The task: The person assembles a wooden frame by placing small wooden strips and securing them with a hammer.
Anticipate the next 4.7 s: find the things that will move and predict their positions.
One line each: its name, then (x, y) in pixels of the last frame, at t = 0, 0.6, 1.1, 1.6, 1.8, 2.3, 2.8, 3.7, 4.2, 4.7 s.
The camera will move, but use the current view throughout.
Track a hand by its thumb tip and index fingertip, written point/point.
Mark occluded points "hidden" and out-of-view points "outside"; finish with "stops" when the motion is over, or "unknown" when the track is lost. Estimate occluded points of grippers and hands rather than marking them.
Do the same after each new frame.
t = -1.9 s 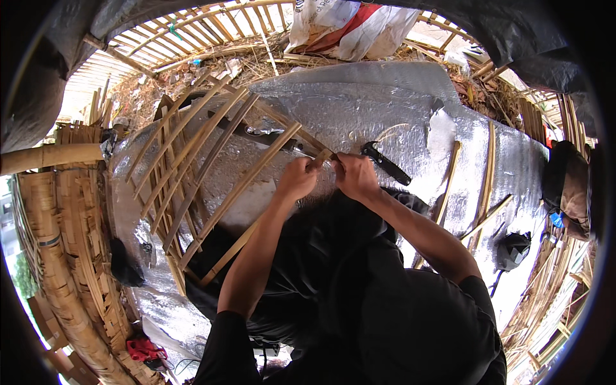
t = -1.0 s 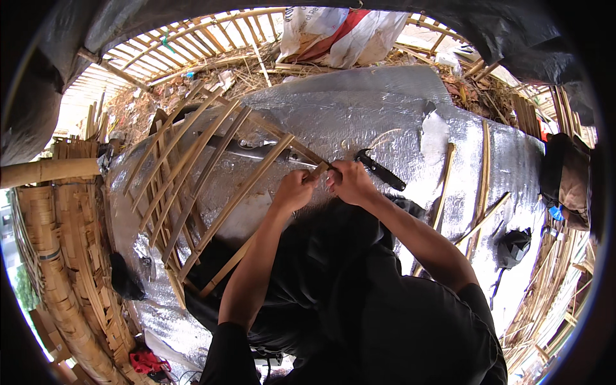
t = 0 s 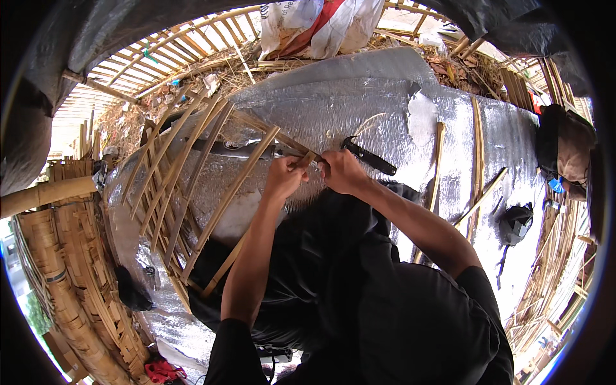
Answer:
left hand: (306, 162)/(307, 167) (312, 157)/(307, 163) (311, 166)/(303, 138) (315, 164)/(306, 147) (310, 166)/(309, 152) (307, 169)/(307, 147) (303, 160)/(299, 138) (304, 168)/(300, 168) (287, 168)/(277, 160) (298, 180)/(289, 170)

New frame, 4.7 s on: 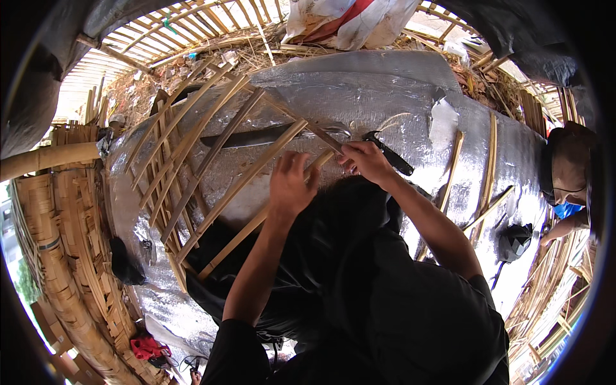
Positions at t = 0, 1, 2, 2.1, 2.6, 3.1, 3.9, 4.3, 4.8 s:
left hand: (315, 167)/(307, 156) (319, 169)/(310, 171) (322, 168)/(314, 166) (322, 168)/(313, 166) (324, 166)/(314, 168) (327, 161)/(326, 163) (320, 164)/(322, 162) (323, 162)/(323, 164) (328, 170)/(329, 163)
right hand: (343, 150)/(340, 154) (341, 163)/(343, 161) (336, 155)/(340, 164) (334, 152)/(339, 165) (334, 151)/(341, 163) (334, 152)/(341, 163) (332, 150)/(339, 163) (332, 150)/(338, 163) (342, 155)/(340, 157)

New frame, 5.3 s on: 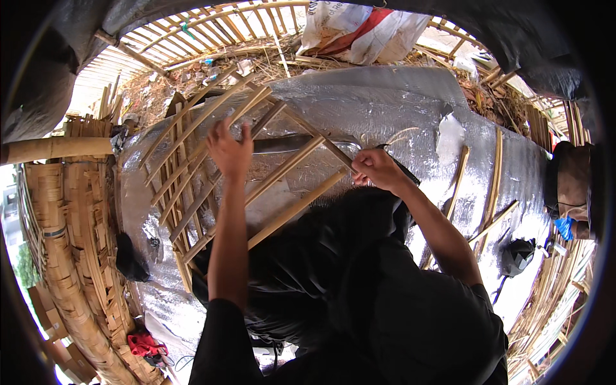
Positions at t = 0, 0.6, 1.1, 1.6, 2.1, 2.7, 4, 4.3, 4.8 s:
left hand: (248, 127)/(234, 121) (252, 155)/(247, 140) (262, 152)/(252, 142) (264, 146)/(255, 142) (345, 175)/(337, 164) (338, 168)/(333, 180) (337, 165)/(334, 172) (334, 164)/(334, 169) (339, 169)/(326, 159)
right hand: (353, 164)/(354, 170) (355, 165)/(357, 172) (356, 165)/(357, 170) (356, 165)/(355, 167) (357, 162)/(351, 171) (355, 163)/(348, 168) (351, 174)/(349, 178) stops

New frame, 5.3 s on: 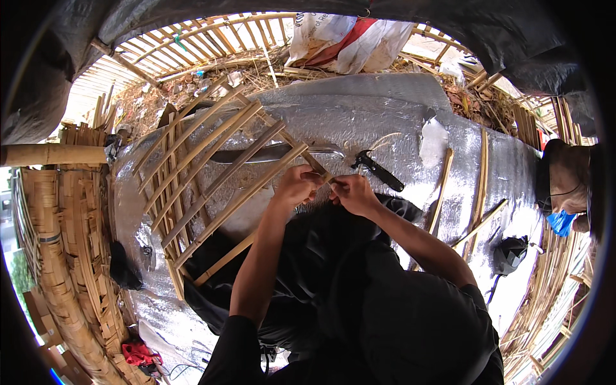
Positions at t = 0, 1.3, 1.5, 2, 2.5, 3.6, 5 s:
left hand: (322, 181)/(322, 177) (332, 178)/(326, 173) (329, 178)/(327, 181) (326, 181)/(323, 183) (324, 183)/(322, 177) (310, 187)/(301, 176) (163, 213)/(162, 220)
right hand: (334, 185)/(331, 188) (334, 175)/(334, 186) (332, 175)/(335, 187) (338, 184)/(333, 186) (333, 179)/(331, 188) (331, 176)/(335, 187) (338, 185)/(344, 198)

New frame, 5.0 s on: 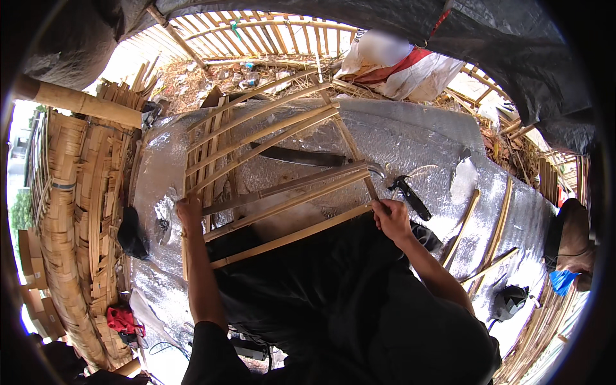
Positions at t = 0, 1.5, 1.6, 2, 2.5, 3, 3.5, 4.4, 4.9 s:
bamboo slat frame: (267, 171) (280, 176) (280, 176) (279, 173) (277, 172) (272, 174) (280, 170) stops
left hand: (194, 187)/(191, 195) (362, 205)/(360, 205) (360, 205)/(360, 201) (331, 170)/(321, 162) (329, 159)/(323, 151) (333, 167)/(327, 154) (358, 186)/(353, 176) (353, 192)/(354, 181) (362, 195)/(357, 199)
right hand: (375, 203)/(377, 216) (381, 202)/(377, 206) (381, 202)/(376, 208) (382, 201)/(379, 206) (383, 203)/(381, 209) (386, 202)/(383, 208) (386, 203)/(380, 196) (381, 203)/(379, 196) (378, 205)/(375, 201)

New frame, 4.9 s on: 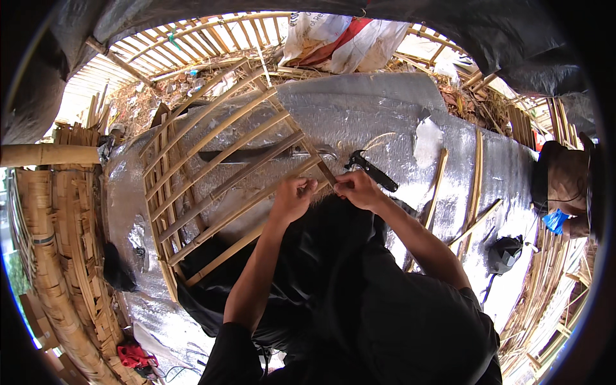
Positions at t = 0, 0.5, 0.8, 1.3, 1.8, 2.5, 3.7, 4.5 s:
light bamboo strip: (258, 232) (258, 233) (259, 235) (260, 235) (259, 237) (258, 235) (253, 228) (248, 223)
left hand: (316, 182)/(313, 187) (318, 186)/(317, 183) (321, 193)/(320, 183) (324, 193)/(324, 183) (329, 190)/(323, 189) (329, 185)/(325, 181) (313, 183)/(314, 166) (305, 179)/(317, 153)
right hand: (337, 188)/(333, 183) (335, 188)/(332, 183) (333, 190)/(330, 185) (334, 196)/(332, 193) (331, 188)/(334, 199) (331, 180)/(332, 191) (321, 169)/(325, 173) (317, 168)/(323, 167)

